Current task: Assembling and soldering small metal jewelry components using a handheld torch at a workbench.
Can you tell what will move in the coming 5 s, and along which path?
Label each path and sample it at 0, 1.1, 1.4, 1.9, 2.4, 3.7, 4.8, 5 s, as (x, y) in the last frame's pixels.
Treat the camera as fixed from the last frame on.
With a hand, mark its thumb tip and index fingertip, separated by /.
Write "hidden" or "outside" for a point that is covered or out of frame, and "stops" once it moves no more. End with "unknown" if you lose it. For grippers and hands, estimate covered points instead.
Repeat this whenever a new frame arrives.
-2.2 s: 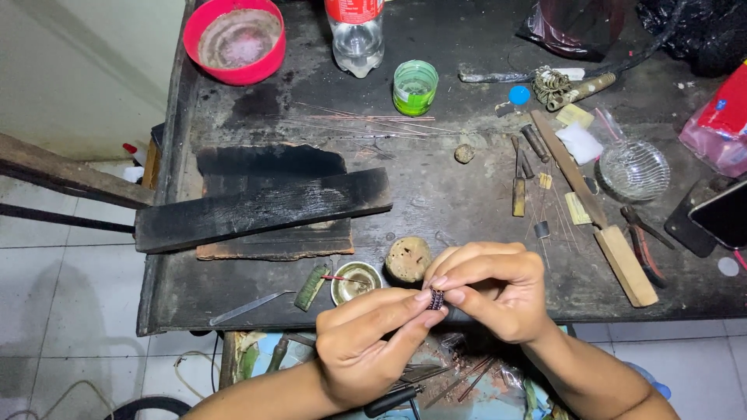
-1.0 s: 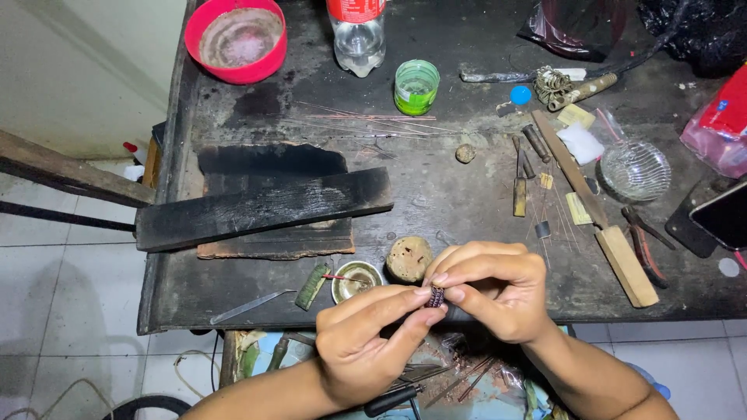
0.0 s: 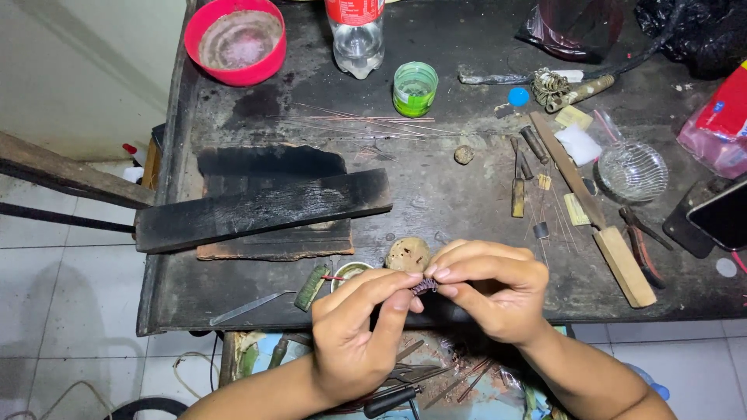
woven copper ring: (425, 286) (429, 311) (431, 322) (432, 327) (432, 327) (424, 304) (439, 317) (441, 317)
left hand: (404, 293)/(418, 277) (418, 320)/(412, 300) (420, 332)/(415, 313) (419, 340)/(416, 318) (419, 344)/(417, 320) (428, 313)/(431, 294) (417, 318)/(423, 310) (417, 317)/(425, 312)
right hand: (442, 286)/(439, 281) (441, 313)/(442, 305) (441, 324)/(440, 316) (444, 329)/(440, 320) (443, 329)/(439, 320) (442, 325)/(447, 309) (448, 324)/(462, 317) (449, 329)/(465, 321)

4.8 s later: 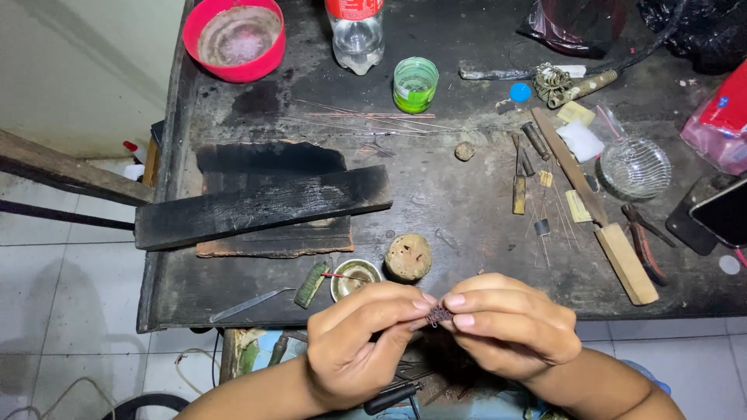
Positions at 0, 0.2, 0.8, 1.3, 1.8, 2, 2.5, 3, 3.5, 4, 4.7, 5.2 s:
left hand: (416, 316)/(422, 308) (416, 315)/(424, 310) (412, 315)/(423, 314) (410, 315)/(425, 313) (412, 312)/(425, 313) (416, 315)/(425, 314) (414, 314)/(426, 312) (415, 312)/(425, 311) (422, 317)/(426, 309) (426, 317)/(426, 304) (417, 330)/(413, 318) (419, 327)/(408, 319)
right hand: (448, 323)/(462, 315) (449, 327)/(465, 320) (450, 332)/(465, 322) (448, 332)/(464, 322) (446, 334)/(462, 325) (449, 336)/(462, 323) (449, 333)/(462, 323) (448, 332)/(461, 323) (452, 325)/(461, 307) (446, 316)/(447, 304) (444, 320)/(441, 311) (443, 318)/(440, 310)

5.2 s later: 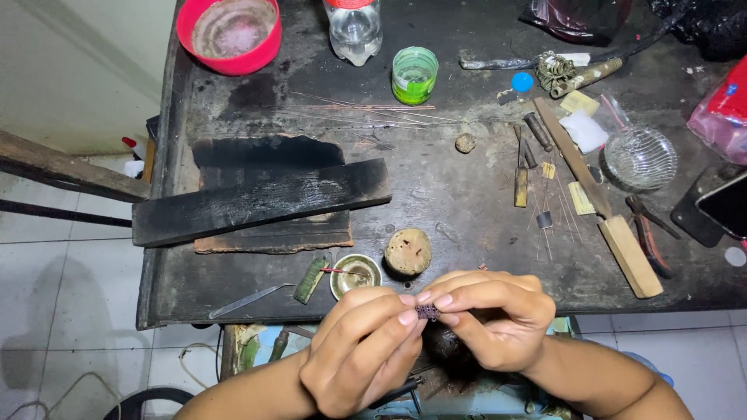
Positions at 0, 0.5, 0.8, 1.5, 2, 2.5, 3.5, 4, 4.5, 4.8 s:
woven copper ring: (426, 312) (436, 299) (431, 291) (421, 272) (422, 269) (418, 263) (421, 278) (416, 278) (417, 282) (426, 277)
left hand: (418, 323)/(405, 315) (421, 311)/(419, 300) (428, 307)/(403, 290) (421, 292)/(405, 269) (422, 292)/(404, 265) (415, 284)/(403, 261) (405, 285)/(405, 274) (421, 286)/(416, 270) (420, 290)/(419, 273) (420, 284)/(411, 268)
right hand: (442, 313)/(439, 305) (452, 296)/(449, 293) (443, 293)/(432, 278) (431, 277)/(423, 257) (434, 269)/(427, 251) (433, 268)/(428, 248) (434, 277)/(440, 273) (432, 295)/(441, 278) (436, 303)/(439, 282) (428, 302)/(434, 270)

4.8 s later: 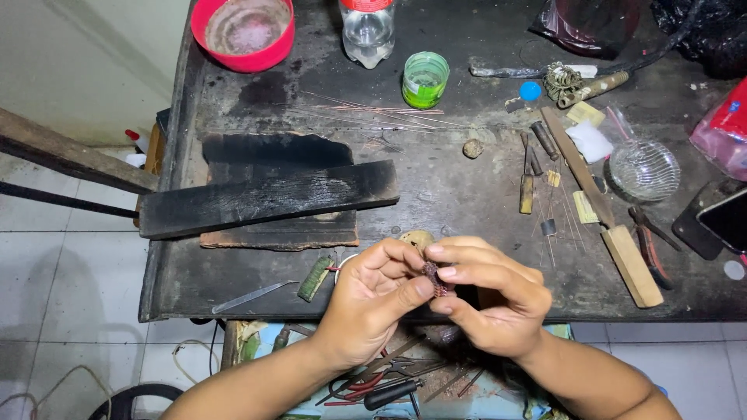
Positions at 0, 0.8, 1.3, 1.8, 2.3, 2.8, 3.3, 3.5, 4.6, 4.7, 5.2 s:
woven copper ring: (435, 280) (435, 268) (434, 265) (426, 266) (422, 258) (432, 266) (432, 265) (435, 267) (435, 277) stops
left hand: (429, 286)/(419, 271) (400, 275)/(409, 261) (400, 271)/(409, 257) (427, 291)/(406, 257) (413, 261)/(420, 250) (423, 266)/(435, 257) (422, 263)/(434, 257) (425, 269)/(431, 257) (425, 284)/(423, 268) stops
right hand: (437, 304)/(444, 273) (420, 299)/(463, 243) (420, 290)/(464, 238) (422, 292)/(460, 236) (433, 274)/(454, 242) (440, 271)/(445, 264) (440, 269)/(443, 262) (440, 269)/(447, 262) (445, 281)/(447, 277) stops

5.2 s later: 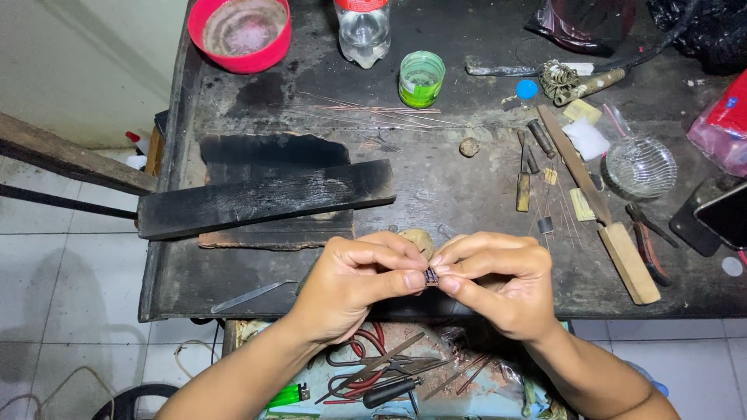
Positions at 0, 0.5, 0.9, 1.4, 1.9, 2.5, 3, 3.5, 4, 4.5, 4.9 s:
woven copper ring: (431, 276) (431, 278) (431, 279) (431, 278) (426, 271) (428, 270) (440, 273) (437, 276) (435, 276) (426, 265) (414, 249)
left hand: (420, 284)/(418, 271) (421, 286)/(420, 275) (420, 285)/(421, 274) (421, 286)/(421, 275) (416, 275)/(425, 266) (413, 273)/(436, 264) (407, 279)/(437, 276) (414, 281)/(444, 282) (415, 280)/(449, 283) (417, 285)/(429, 269) (414, 263)/(425, 248)
right hand: (441, 280)/(443, 280) (442, 282)/(446, 285) (442, 282)/(444, 285) (442, 282)/(444, 285) (437, 280)/(440, 271) (442, 286)/(447, 275) (426, 297)/(462, 265) (426, 304)/(468, 248) (426, 303)/(465, 249) (439, 283)/(465, 234) (449, 262)/(464, 221)

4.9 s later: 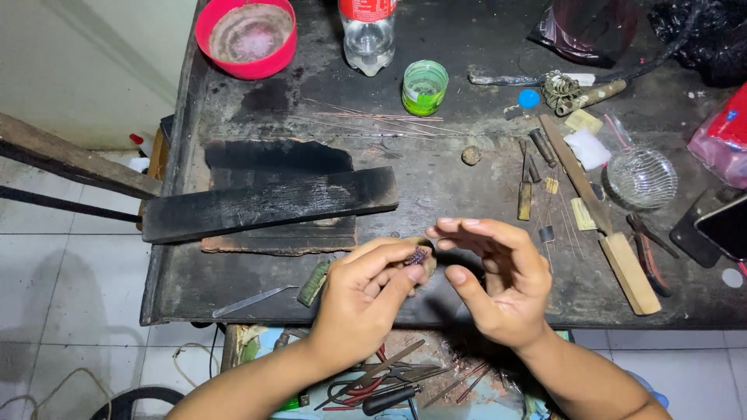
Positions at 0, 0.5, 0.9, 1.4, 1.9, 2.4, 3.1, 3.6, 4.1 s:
woven copper ring: (417, 257) (422, 254) (429, 273) (419, 286) (441, 279) (451, 267) (450, 266) (442, 307) (423, 301)
thin red applicator stick: (341, 276) (341, 276) (341, 276) (341, 276) (341, 276) (341, 276) (374, 286) (351, 281) (355, 284)
small round metal dish: (357, 275) (357, 275) (357, 275) (357, 275) (365, 285) (380, 295) stops
small green block: (313, 283) (313, 283) (313, 283) (318, 278) (323, 273) (327, 269) (308, 277) stops
left hand: (417, 270)/(428, 255) (418, 273)/(419, 254) (427, 285)/(417, 269) (371, 315)/(340, 259) (377, 310)/(353, 259) (352, 300)/(345, 270) (349, 297)/(354, 291) (345, 295)/(350, 295) (345, 298)/(348, 302)
right hand: (452, 270)/(467, 229) (435, 270)/(441, 235) (437, 286)/(431, 268) (430, 285)/(428, 276) (444, 286)/(479, 279) (456, 268)/(474, 267) (453, 268)/(472, 266) (448, 311)/(456, 307) (425, 306)/(429, 297)

